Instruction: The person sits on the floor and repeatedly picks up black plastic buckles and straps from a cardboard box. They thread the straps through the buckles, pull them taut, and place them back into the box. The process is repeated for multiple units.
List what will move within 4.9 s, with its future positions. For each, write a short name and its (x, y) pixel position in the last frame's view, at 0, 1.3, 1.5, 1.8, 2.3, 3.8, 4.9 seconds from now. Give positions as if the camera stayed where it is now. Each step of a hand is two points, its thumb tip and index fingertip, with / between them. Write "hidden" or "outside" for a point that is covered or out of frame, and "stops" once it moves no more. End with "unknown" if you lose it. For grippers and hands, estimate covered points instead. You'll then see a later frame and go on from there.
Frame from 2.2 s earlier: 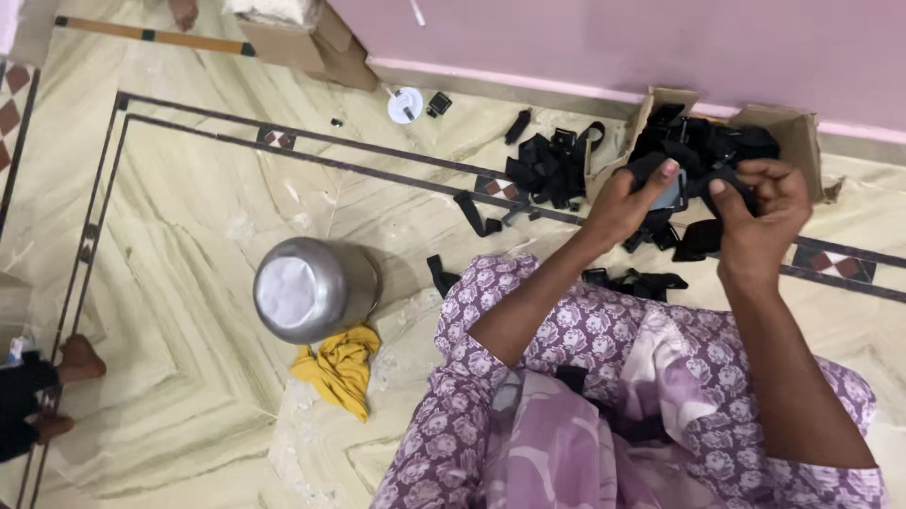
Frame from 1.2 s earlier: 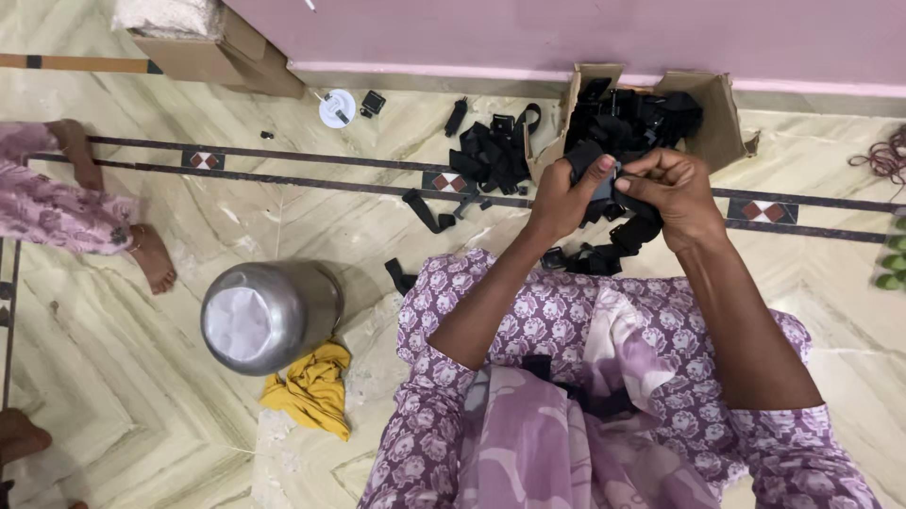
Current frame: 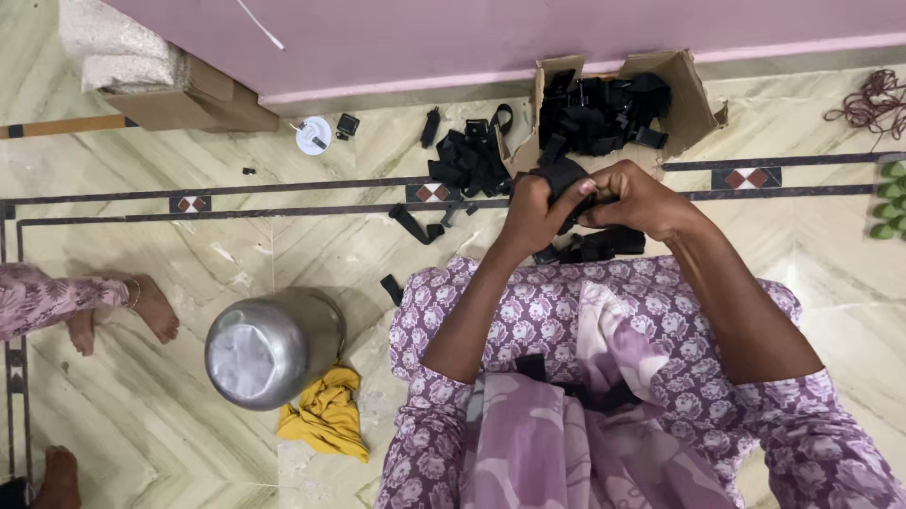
black plastic buckle with strap: (563, 184) (561, 173) (558, 183) (553, 175) (556, 175) (517, 171) (503, 161)
black strap with slider: (606, 212) (620, 221) (618, 209) (608, 199) (605, 215) (605, 158) (600, 141)
left hand: (588, 183)/(577, 191) (571, 163)/(575, 178) (577, 169)/(570, 190) (562, 151)/(559, 178) (570, 159)/(571, 178) (520, 149)/(522, 147) (479, 140)/(517, 125)
right hand: (583, 218)/(575, 211) (587, 192)/(596, 194) (587, 213)/(601, 212) (585, 196)/(597, 203) (592, 192)/(594, 191) (650, 159)/(652, 166) (660, 154)/(670, 133)

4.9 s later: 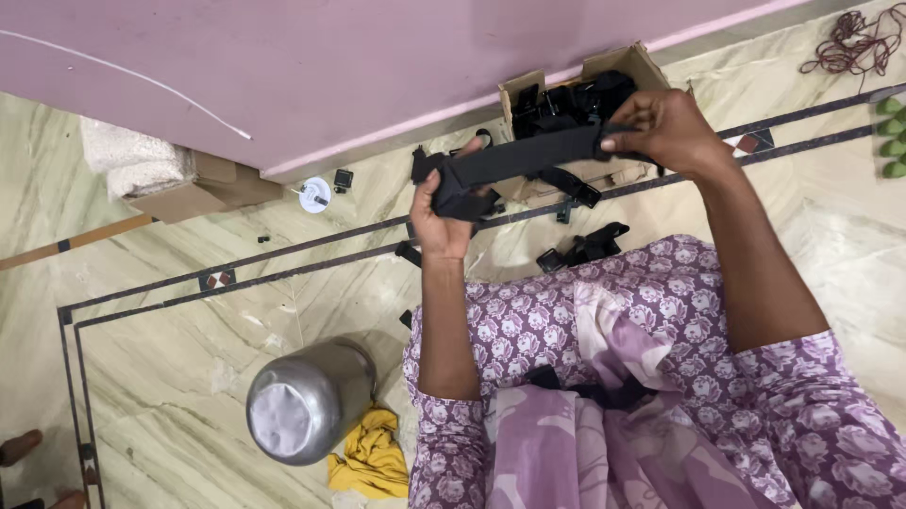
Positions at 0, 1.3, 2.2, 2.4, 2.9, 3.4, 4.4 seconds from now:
black plastic buckle with strap: (459, 189) (516, 199) (484, 194) (482, 191) (506, 188) (512, 187) (485, 185)
black strap with slider: (552, 150) (592, 138) (575, 137) (569, 138) (550, 184) (552, 208) (523, 208)
left hand: (432, 176)/(465, 154) (512, 198)/(522, 172) (464, 181)/(477, 159) (463, 177)/(481, 147) (509, 167)/(521, 154) (512, 165)/(523, 145) (473, 165)/(479, 142)
right hand: (608, 150)/(615, 129) (604, 119)/(609, 97) (592, 126)/(593, 101) (598, 126)/(600, 102) (545, 168)/(537, 164) (533, 176)/(535, 186) (518, 191)/(525, 206)

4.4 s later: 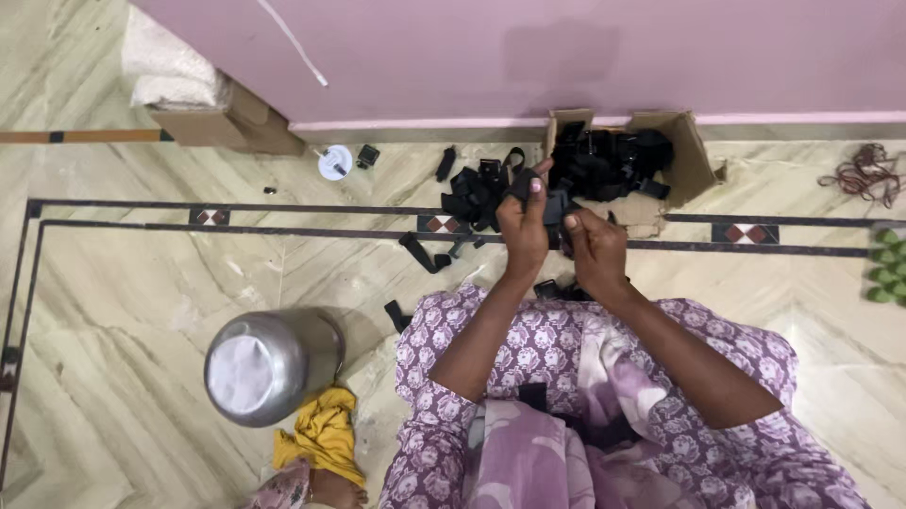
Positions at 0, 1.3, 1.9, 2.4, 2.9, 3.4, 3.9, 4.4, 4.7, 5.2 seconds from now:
black plastic buckle with strap: (544, 201) (565, 202) (556, 205) (555, 199) (546, 191) (535, 191) (550, 191) (548, 188) (564, 193) (570, 199)
black strap with slider: (569, 233) (646, 217) (611, 193) (601, 205) (585, 195) (597, 213) (632, 174) (590, 189) (599, 191) (600, 210)
left hand: (540, 177)/(549, 159) (550, 176)/(574, 167) (559, 177)/(580, 179) (576, 186)/(581, 185) (580, 197)/(572, 182) (546, 174)/(559, 172) (606, 213)/(578, 176) (590, 206)/(575, 165) (607, 217)/(595, 163) (609, 222)/(600, 166)
right hand: (570, 215)/(570, 232) (657, 152)/(650, 165) (632, 161)/(631, 173) (614, 181)/(616, 191) (585, 209)/(586, 201) (598, 214)/(589, 219) (646, 168)/(628, 168) (604, 186)/(604, 182) (607, 191)/(605, 173) (601, 193)/(607, 192)

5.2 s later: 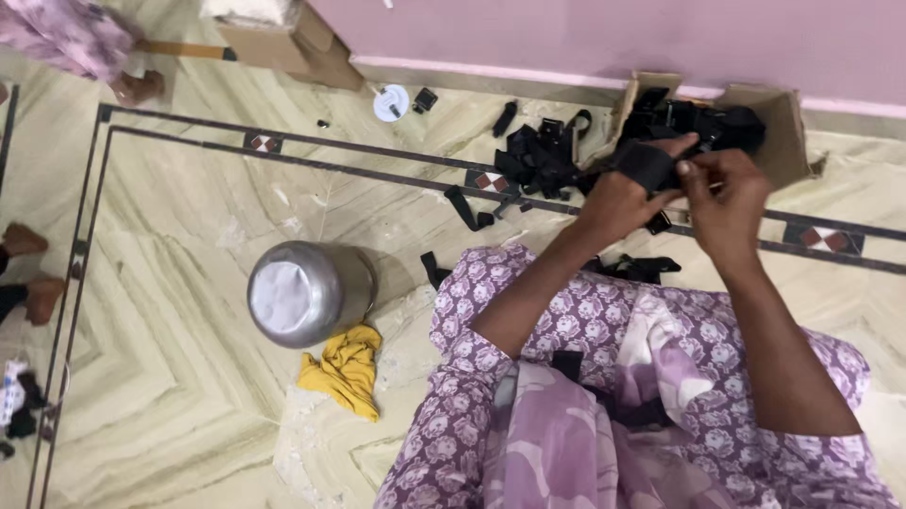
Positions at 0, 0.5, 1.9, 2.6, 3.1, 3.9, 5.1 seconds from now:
black plastic buckle with strap: (648, 167) (647, 170) (638, 169) (631, 169) (583, 152) (626, 165) (508, 134)
black strap with slider: (679, 184) (667, 214) (714, 175) (692, 184) (717, 153) (703, 197) (722, 158)
left hand: (687, 198)/(692, 134) (680, 201)/(693, 145) (681, 193)/(682, 167) (655, 173)/(652, 160) (615, 151)/(608, 139) (678, 194)/(669, 158) (513, 108)/(518, 96)
right hand: (685, 165)/(691, 164) (693, 176)/(694, 175) (751, 152)/(751, 156) (653, 211)/(687, 162) (741, 168)/(792, 136) (698, 187)/(707, 168) (716, 173)/(728, 155)

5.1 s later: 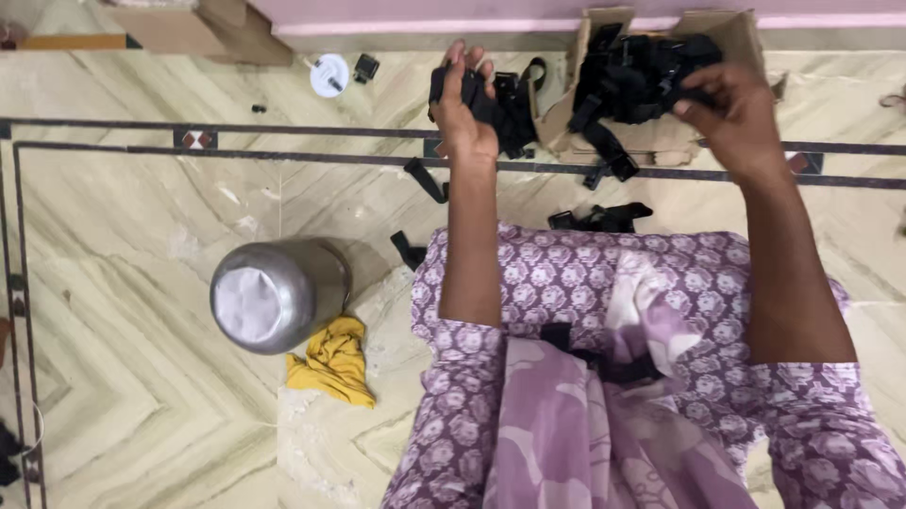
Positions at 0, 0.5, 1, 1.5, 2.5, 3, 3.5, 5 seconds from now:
black plastic buckle with strap: (456, 92) (389, 132) (395, 121) (398, 120) (554, 54) (594, 71) (595, 66) (554, 64)
black strap with slider: (687, 91) (526, 198) hidden hidden hidden hidden hidden hidden
black strap with slider: (617, 218) (617, 218) (617, 218) (613, 210) (656, 97) (669, 54) (634, 105) (670, 100)
left hand: (457, 61)/(460, 46) (351, 117)/(349, 97) (352, 106)/(354, 85) (359, 106)/(360, 86) (608, 54)/(602, 51) (650, 106)/(627, 77) (622, 55)/(608, 53) (594, 71)/(583, 46)
right hand: (682, 107)/(692, 87) (539, 197)/(529, 189) (573, 247)/(569, 243) (604, 242)/(604, 241) (672, 80)/(699, 31) (668, 53)/(697, 14) (653, 65)/(666, 32) (699, 68)/(678, 75)

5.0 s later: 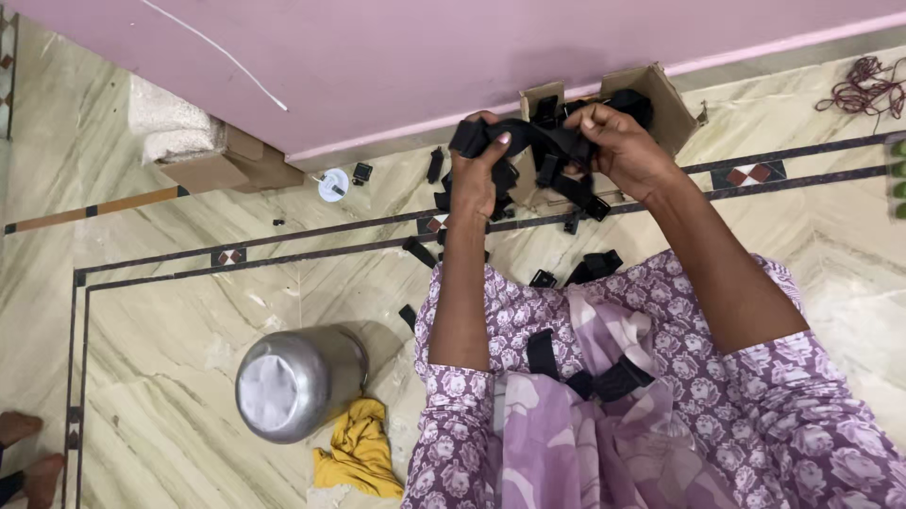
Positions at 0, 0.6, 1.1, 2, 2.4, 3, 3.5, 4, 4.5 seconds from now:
black plastic buckle with strap: (478, 140) (447, 147) (430, 155) (418, 161) (438, 160) (408, 185) (374, 226) (367, 199) (379, 200)
black strap with slider: (555, 144) (559, 143) (548, 144) (540, 149) (544, 146) (453, 195) (399, 200) (390, 167) (412, 180)
left hand: (511, 138)/(497, 123) (450, 135)/(437, 114) (401, 131)/(407, 124) (385, 137)/(401, 128) (406, 136)/(422, 129) (374, 167)/(380, 158) (340, 221)/(342, 211) (345, 194)/(345, 185) (351, 192)/(354, 180)
right hand: (586, 119)/(572, 128) (588, 131)/(575, 120) (588, 128)/(590, 115) (607, 129)/(610, 116) (602, 139)/(593, 121) (569, 201)/(567, 192) (531, 256)/(528, 258) (508, 270)/(510, 269) (506, 241)/(511, 238)

